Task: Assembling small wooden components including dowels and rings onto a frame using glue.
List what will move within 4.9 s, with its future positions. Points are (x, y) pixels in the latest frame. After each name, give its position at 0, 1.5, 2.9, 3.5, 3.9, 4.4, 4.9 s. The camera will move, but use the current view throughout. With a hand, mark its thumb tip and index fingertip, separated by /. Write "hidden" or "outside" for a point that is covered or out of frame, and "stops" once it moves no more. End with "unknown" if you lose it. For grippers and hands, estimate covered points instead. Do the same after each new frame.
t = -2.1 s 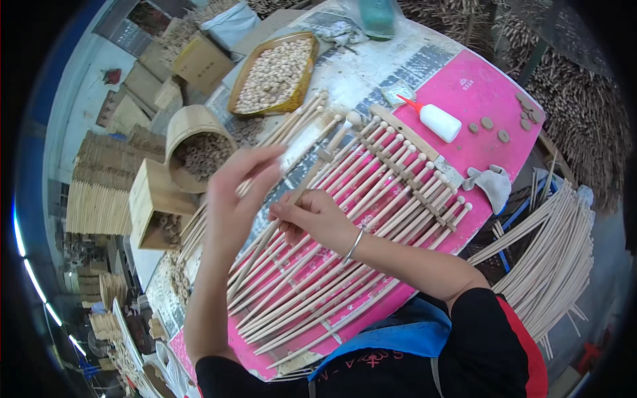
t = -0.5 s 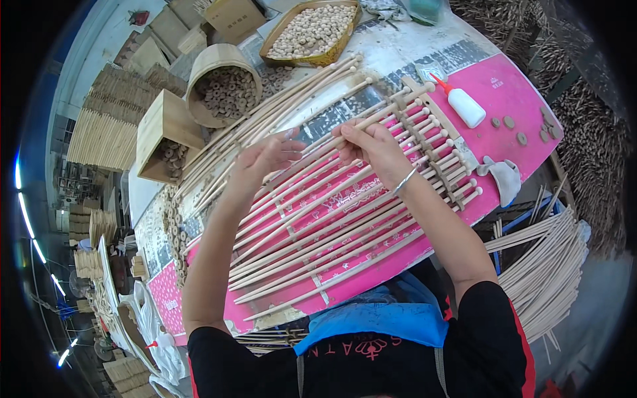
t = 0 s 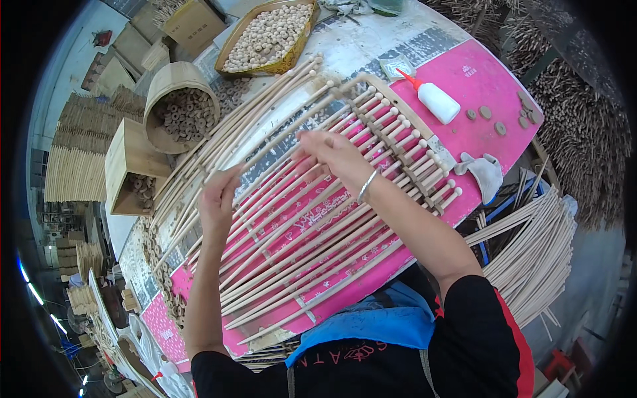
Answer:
ball-tipped wooden dowel: (271, 145) (251, 171) stops
ball-tipped wooden dowel: (247, 152) (247, 152) (266, 250) (277, 261) (278, 261) (283, 252) (279, 207)
brown wooden ring: hidden hidden hidden (315, 206) (329, 209) (344, 196) (347, 149)
left hand: (238, 180)/(242, 166) (250, 154)/(250, 141) (264, 262)/(249, 235) (264, 283)/(245, 248) (268, 281)/(266, 259) (273, 270)/(274, 250) (272, 214)/(275, 199)
right hand: (304, 138)/(294, 142) (339, 176)/(326, 172) (270, 235)/(263, 241) (318, 219)/(304, 199) (326, 220)/(315, 205) (341, 200)/(335, 192) (363, 154)/(362, 169)

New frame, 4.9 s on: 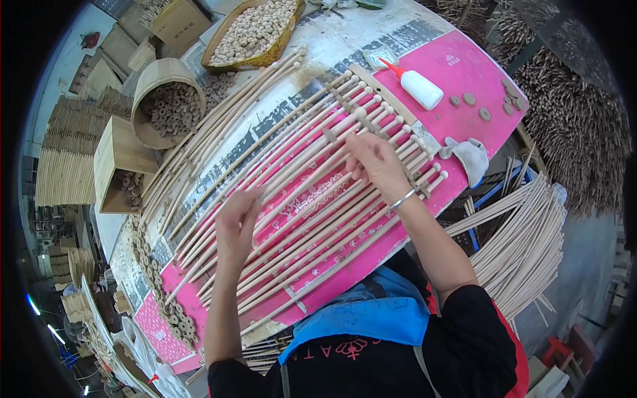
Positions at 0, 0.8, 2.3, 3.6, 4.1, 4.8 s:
white glue bottle with red nozzle: (420, 89) (420, 89) (194, 191) (191, 202) (193, 204) (195, 209)
ball-tipped wooden dowel: (264, 197) (258, 130) (186, 220) stops
brown wooden ring: (329, 135) (324, 84) hidden hidden hidden hidden
left hand: (257, 203)/(259, 188) (269, 128)/(272, 119) (242, 178)/(229, 172) (240, 178)/(225, 169) (240, 179)/(227, 171) (236, 179)/(222, 168)
right hand: (346, 138)/(345, 154) (399, 115)/(389, 118) (197, 199)/(190, 177) (192, 206)/(182, 192) (194, 208)/(184, 194) (196, 215)/(187, 200)

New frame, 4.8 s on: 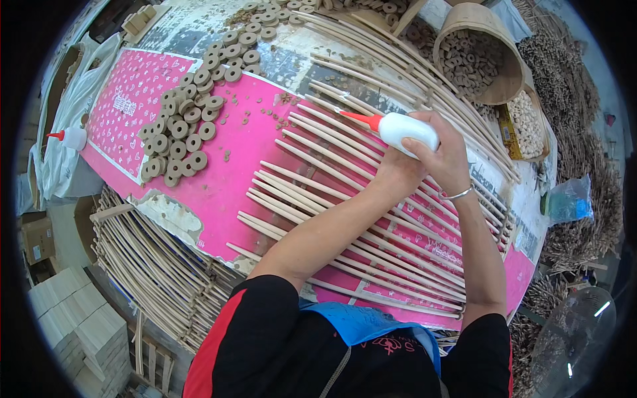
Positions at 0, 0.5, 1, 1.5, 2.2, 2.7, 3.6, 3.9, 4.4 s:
white glue bottle with red nozzle: (404, 133) (402, 140) (393, 147) (393, 152) (381, 168) (377, 177) (360, 189) (356, 192) (345, 198)
left hand: (428, 163)/(433, 140) (428, 162)/(434, 142) (435, 159)/(437, 141) (437, 166)/(439, 148) (438, 173)/(438, 141) (435, 173)/(437, 141) (434, 168)/(433, 138) stops
right hand: (407, 142)/(415, 121) (403, 151)/(411, 127) (396, 156)/(403, 131) (398, 161)/(404, 138) (388, 178)/(393, 149) (385, 185)/(387, 157) (370, 197)/(373, 167) (372, 197)/(370, 166) (362, 202)/(359, 169)

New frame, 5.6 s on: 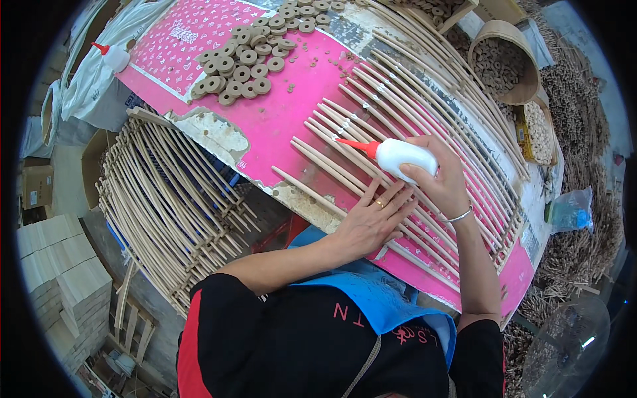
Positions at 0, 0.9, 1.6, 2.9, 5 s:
white glue bottle with red nozzle: (402, 159) (390, 172) (383, 178) (512, 261) (514, 265)
ball-tipped wooden dowel: (448, 113) (448, 113) (448, 113) (448, 113) (486, 111)
left hand: (401, 235)/(416, 201) (397, 233)/(409, 204) (394, 234)/(406, 208) (374, 222)/(397, 196) (328, 9)/(326, 5)
right hand: (405, 169)/(412, 146) (394, 182)/(400, 156) (386, 188)/(394, 162) (513, 262)/(517, 263) (492, 166)/(494, 162)

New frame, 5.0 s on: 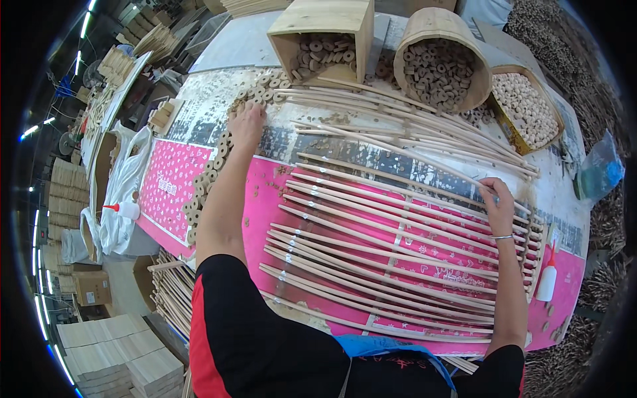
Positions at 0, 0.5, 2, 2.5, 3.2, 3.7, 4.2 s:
ball-tipped wooden dowel: (423, 158) (412, 153) (417, 158) (425, 170) (433, 173) (438, 174) (440, 176)
brown wooden ring: hidden (271, 115) (318, 131) (328, 146) stops
left hand: (263, 115)/(260, 111) (269, 115)/(272, 106) (305, 133)/(270, 108) (324, 153)/(329, 135) (317, 150)/(324, 134) stops
right hand: (484, 191)/(485, 184) (483, 188)/(483, 181) (478, 183)/(478, 183) (477, 191)/(481, 188) (468, 185)/(469, 184) stops

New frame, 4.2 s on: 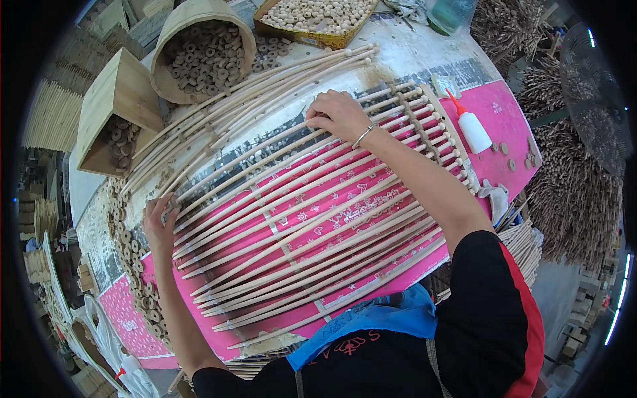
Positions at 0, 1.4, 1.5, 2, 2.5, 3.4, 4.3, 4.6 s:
ball-tipped wooden dowel: (283, 152) (283, 152) (283, 152) (283, 152) (276, 154) (261, 144) (261, 144) (257, 150)
ball-tipped wooden dowel: (279, 137) (264, 141) (271, 139) (261, 135) (250, 138) stops
brown wooden ring: hidden hidden hidden hidden hidden (146, 224) (163, 214) (156, 224)
left hand: (175, 212)/(168, 195) (175, 212)/(168, 197) (179, 207)/(172, 192) (178, 198)/(165, 177) (147, 246)/(136, 237) (140, 230)/(143, 222) (156, 217)/(136, 214) (153, 227)/(133, 218)
right hand: (310, 124)/(313, 122) (303, 122)/(306, 116) (310, 119)/(313, 113) (311, 102)/(310, 100) (318, 134)/(316, 129) (315, 125)/(312, 121) (309, 128)/(309, 121) (289, 138)/(293, 129)

